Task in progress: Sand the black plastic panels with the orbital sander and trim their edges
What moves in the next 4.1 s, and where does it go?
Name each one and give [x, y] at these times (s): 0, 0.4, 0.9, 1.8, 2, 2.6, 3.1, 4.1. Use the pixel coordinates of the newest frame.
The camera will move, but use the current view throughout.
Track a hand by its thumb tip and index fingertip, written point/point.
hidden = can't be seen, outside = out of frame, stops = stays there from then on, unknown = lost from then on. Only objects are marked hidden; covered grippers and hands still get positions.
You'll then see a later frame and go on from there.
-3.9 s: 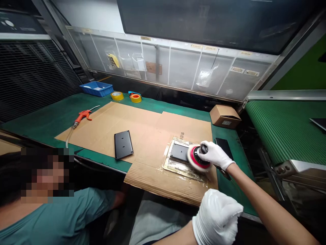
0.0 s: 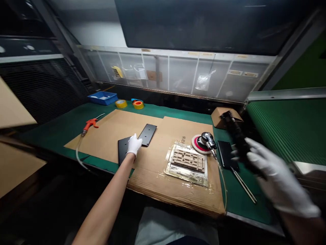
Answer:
black plastic panel: [241, 143] [189, 177] [187, 185] [191, 186] [190, 186] [192, 187] [185, 194] [186, 158]
metal utility knife: [244, 186] [247, 188] [249, 189] [211, 202] [204, 207] [209, 202] [251, 187] [235, 186]
left hand: [145, 138]/[142, 134] [195, 185]/[197, 176] [200, 200]/[191, 175] [200, 213]/[190, 178] [201, 213]/[188, 177] [203, 214]/[190, 178] [189, 199]/[193, 189] [186, 202]/[188, 186]
right hand: [248, 153]/[243, 139] [229, 179]/[223, 169] [242, 194]/[243, 183] [215, 213]/[207, 191] [212, 221]/[204, 198] [215, 214]/[209, 193] [243, 190]/[245, 180] [178, 167]/[179, 150]

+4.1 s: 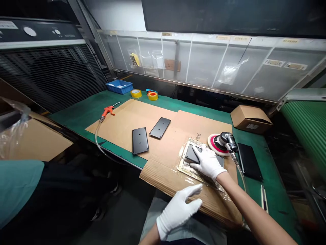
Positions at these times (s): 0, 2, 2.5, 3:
orbital sander with red and white pad: [221, 143] hidden hidden [191, 148]

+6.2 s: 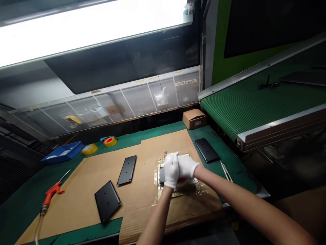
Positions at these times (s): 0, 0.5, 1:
orbital sander with red and white pad: [182, 177] [184, 178] [191, 171]
left hand: [175, 157]/[179, 155] [177, 168]/[181, 163] unknown
right hand: [173, 179]/[172, 171] [176, 184]/[172, 174] [185, 166]/[182, 158]

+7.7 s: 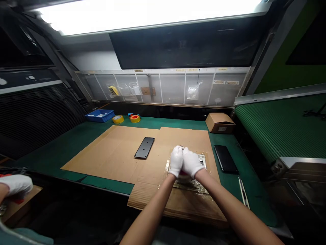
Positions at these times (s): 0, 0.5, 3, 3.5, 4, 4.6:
orbital sander with red and white pad: [184, 169] [194, 166] [182, 166] [191, 159] [202, 164] [196, 149]
left hand: [180, 149]/[185, 152] [194, 146]/[195, 146] [177, 143]/[180, 146] [185, 141]/[189, 146] [198, 144]/[201, 148] [182, 168]/[183, 163]
right hand: [182, 160]/[181, 155] [190, 157]/[191, 152] [176, 155]/[179, 149] [182, 157]/[184, 150] [196, 159]/[196, 151] [195, 145]/[199, 138]

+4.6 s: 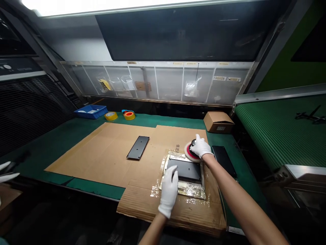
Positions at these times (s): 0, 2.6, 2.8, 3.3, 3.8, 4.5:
orbital sander with red and white pad: [194, 150] [198, 159] stops
black plastic panel: hidden hidden [176, 195] [178, 207] [175, 222] [171, 227]
metal utility knife: [242, 197] [242, 197] [242, 197] [254, 195] [220, 214] [200, 228]
left hand: [177, 171]/[179, 166] [148, 163]/[141, 153] [165, 187]/[191, 184] [191, 228]/[191, 202] [174, 220]/[188, 211] [167, 225]/[177, 228]

